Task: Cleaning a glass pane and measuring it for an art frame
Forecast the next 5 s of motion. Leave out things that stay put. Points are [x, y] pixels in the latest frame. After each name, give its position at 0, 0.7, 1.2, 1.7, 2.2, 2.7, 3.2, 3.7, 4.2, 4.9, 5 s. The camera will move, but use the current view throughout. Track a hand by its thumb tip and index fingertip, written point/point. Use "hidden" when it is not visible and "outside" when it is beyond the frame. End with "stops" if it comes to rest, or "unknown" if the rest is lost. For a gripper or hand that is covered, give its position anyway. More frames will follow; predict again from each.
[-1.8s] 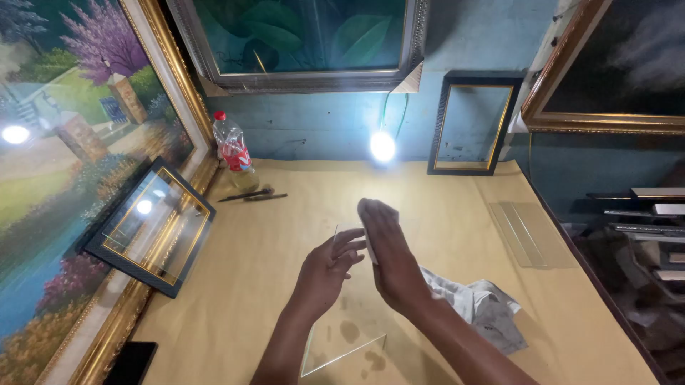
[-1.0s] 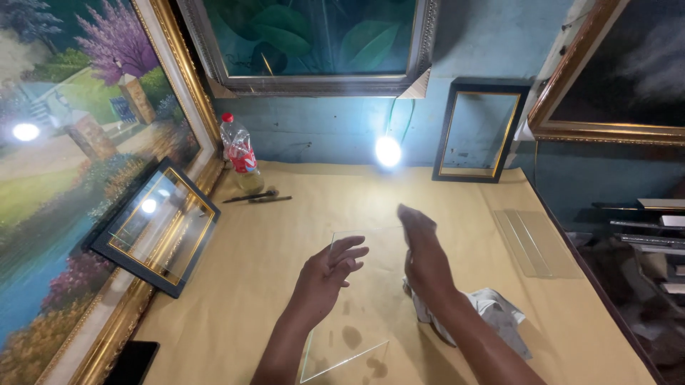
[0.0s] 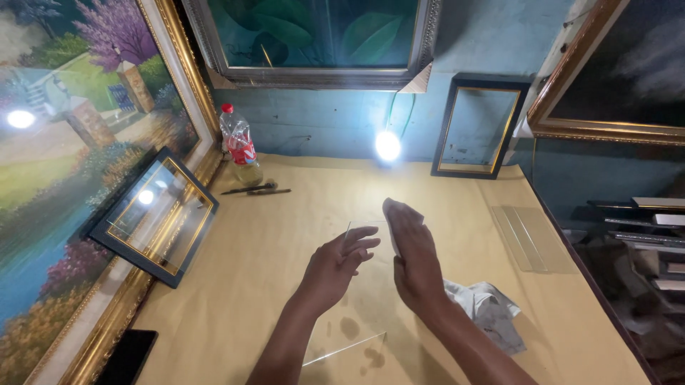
clear glass pane: [365, 284] [366, 285] [368, 289] [362, 286] [361, 287] [359, 285] [364, 282] [361, 282] [359, 289] [339, 294] [338, 293]
small piece of sandpaper: [402, 214] [405, 210] [368, 219] [384, 217] [408, 212] [396, 219] [432, 212] [407, 210] [363, 218] [456, 237] [462, 241]
left hand: [361, 252]/[374, 229] [363, 254]/[376, 234] [356, 266]/[362, 270] [354, 260]/[366, 242] [355, 260]/[367, 241] [355, 259]/[369, 241] [359, 252]/[372, 235] [356, 254]/[368, 237] [354, 259]/[366, 253] [326, 266]/[334, 249] [320, 267]/[328, 251]
right hand: [400, 257]/[387, 205] [411, 241]/[390, 202] [371, 260]/[349, 220] [397, 246]/[366, 213] [401, 232]/[391, 205] [395, 257]/[381, 218] [436, 255]/[418, 201] [411, 238]/[391, 203] [362, 253]/[346, 219] [461, 264]/[455, 226] [467, 266]/[462, 233]

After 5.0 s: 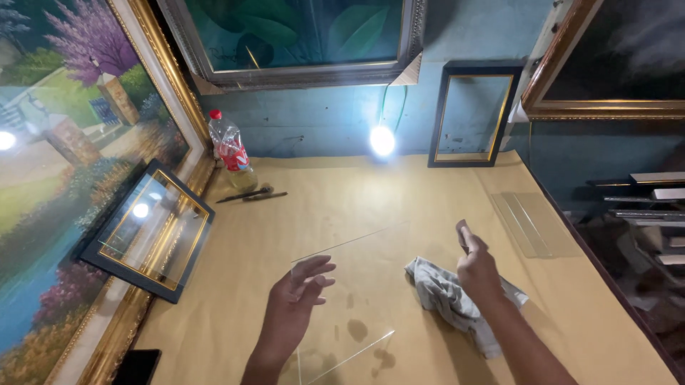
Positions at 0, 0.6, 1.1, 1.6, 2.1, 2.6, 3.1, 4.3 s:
clear glass pane: [342, 302] [351, 315] [391, 269] [380, 283] [363, 287] [380, 273] [398, 276] [376, 278]
small piece of sandpaper: [464, 235] [441, 257] [443, 215] [391, 216] [470, 229] [418, 233] [456, 201] [368, 206]
left hand: [322, 276]/[328, 259] [326, 300]/[339, 297] [379, 254]/[390, 243] [363, 268]/[373, 248] [334, 255]/[339, 236] [374, 235]/[337, 199] [376, 245]/[360, 215] [365, 248]/[375, 238]
right hand: [471, 261]/[464, 227] [445, 279]/[438, 250] [448, 264]/[429, 211] [401, 243]/[373, 210] [473, 252]/[464, 220] [432, 262]/[415, 222] [467, 233]/[454, 189] [375, 242]/[348, 218]

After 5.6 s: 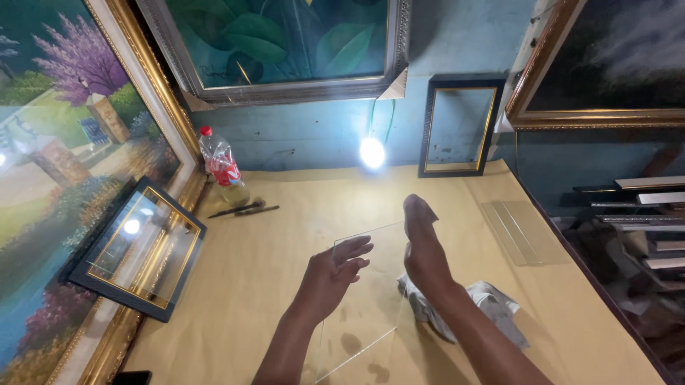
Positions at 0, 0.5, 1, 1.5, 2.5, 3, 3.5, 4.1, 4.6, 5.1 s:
small piece of sandpaper: [420, 211] [407, 213] [399, 211] [362, 222] [359, 212] [396, 209] [381, 214] [403, 209] [403, 211] [381, 214]
left hand: [361, 261]/[366, 238] [366, 259]/[371, 239] [366, 259]/[372, 234] [360, 262]/[367, 249] [361, 262]/[368, 259] [362, 258]/[368, 240] [364, 259]/[368, 241] [359, 259]/[364, 240] [365, 256]/[369, 234] [367, 255]/[373, 241]
right hand: [428, 252]/[401, 219] [419, 250]/[394, 207] [409, 247]/[386, 205] [367, 256]/[345, 227] [361, 252]/[348, 213] [399, 231]/[382, 203] [384, 239]/[365, 212] [408, 230]/[389, 202] [409, 244]/[389, 207] [383, 237]/[363, 207]

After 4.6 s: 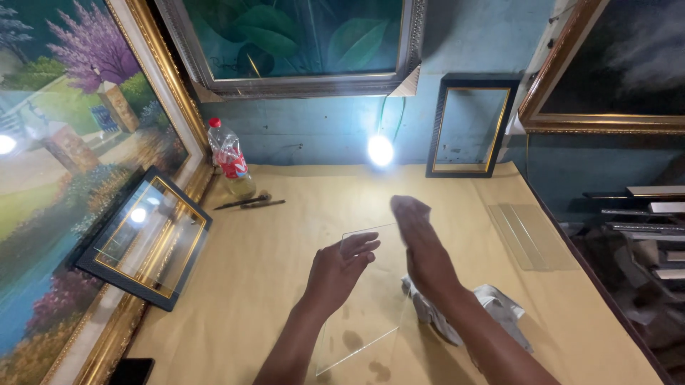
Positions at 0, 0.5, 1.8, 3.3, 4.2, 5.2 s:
small piece of sandpaper: [410, 211] [389, 212] [372, 221] [404, 212] [397, 210] [388, 215]
left hand: [371, 255]/[376, 233] [372, 254]/[379, 240] [364, 262]/[364, 269] [371, 253]/[378, 232] [371, 254]/[376, 235] [371, 253]/[377, 238]
right hand: [415, 244]/[396, 206] [389, 236]/[371, 205] [375, 264]/[356, 223] [405, 255]/[387, 209] [403, 242]/[383, 205] [393, 244]/[373, 209]

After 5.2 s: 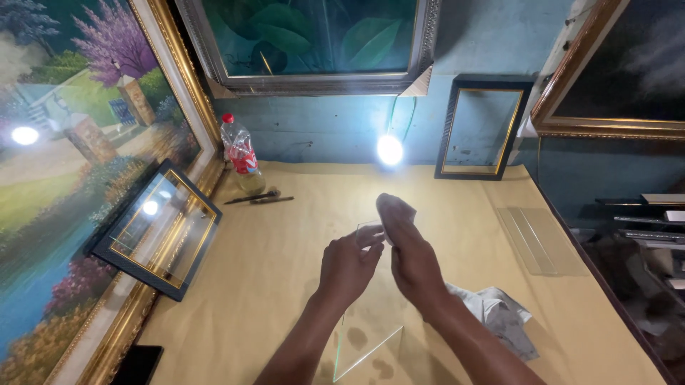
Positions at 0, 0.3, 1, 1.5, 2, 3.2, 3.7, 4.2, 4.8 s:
clear glass pane: [379, 286] [370, 287] [361, 297] [384, 295] [384, 272] [366, 282] [362, 283] [372, 282] [381, 282]
small piece of sandpaper: [395, 210] [412, 210] [468, 242] [460, 251] [417, 214] [394, 214] [417, 214] [381, 219] [383, 214]
left hand: [377, 246]/[383, 232] [364, 252]/[369, 236] [328, 271]/[341, 251] [401, 265]/[389, 281] [368, 261]/[376, 252] [347, 268]/[358, 247] [343, 272]/[353, 251] [362, 265]/[368, 238] [367, 268]/[382, 253]
right hand: [399, 238]/[381, 203] [413, 225]/[398, 203] [473, 268]/[465, 227] [460, 253]/[457, 233] [416, 247]/[400, 206] [394, 233]/[377, 208] [416, 228]/[401, 205] [390, 263]/[371, 218] [387, 252]/[367, 211]

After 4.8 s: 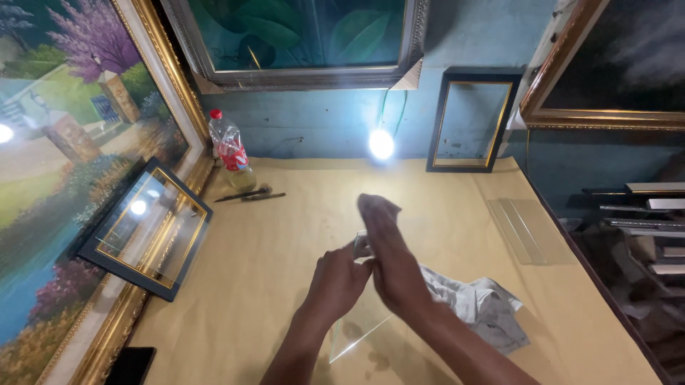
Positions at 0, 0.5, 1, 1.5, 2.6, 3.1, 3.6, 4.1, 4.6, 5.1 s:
clear glass pane: [377, 278] [379, 277] [371, 277] [361, 278] [366, 276] [370, 278] [371, 279] [369, 278] [366, 277] [358, 284]
small piece of sandpaper: [378, 210] [381, 207] [356, 219] [419, 207] [359, 216] [411, 210] [384, 215] [357, 218] [387, 212] [467, 247]
left hand: [363, 264]/[377, 249] [372, 259]/[381, 234] [358, 266]/[360, 266] [345, 268]/[351, 245] [351, 264]/[362, 242] [358, 264]/[370, 239] [359, 264]/[370, 240] [353, 266]/[353, 271] [350, 263]/[362, 243] [322, 270]/[331, 270]
right hand: [382, 248]/[362, 207] [385, 235]/[361, 202] [369, 253]/[348, 226] [427, 237]/[402, 200] [366, 245]/[345, 216] [418, 233]/[397, 202] [396, 246]/[372, 213] [372, 259]/[347, 224] [389, 228]/[370, 211] [467, 254]/[463, 241]

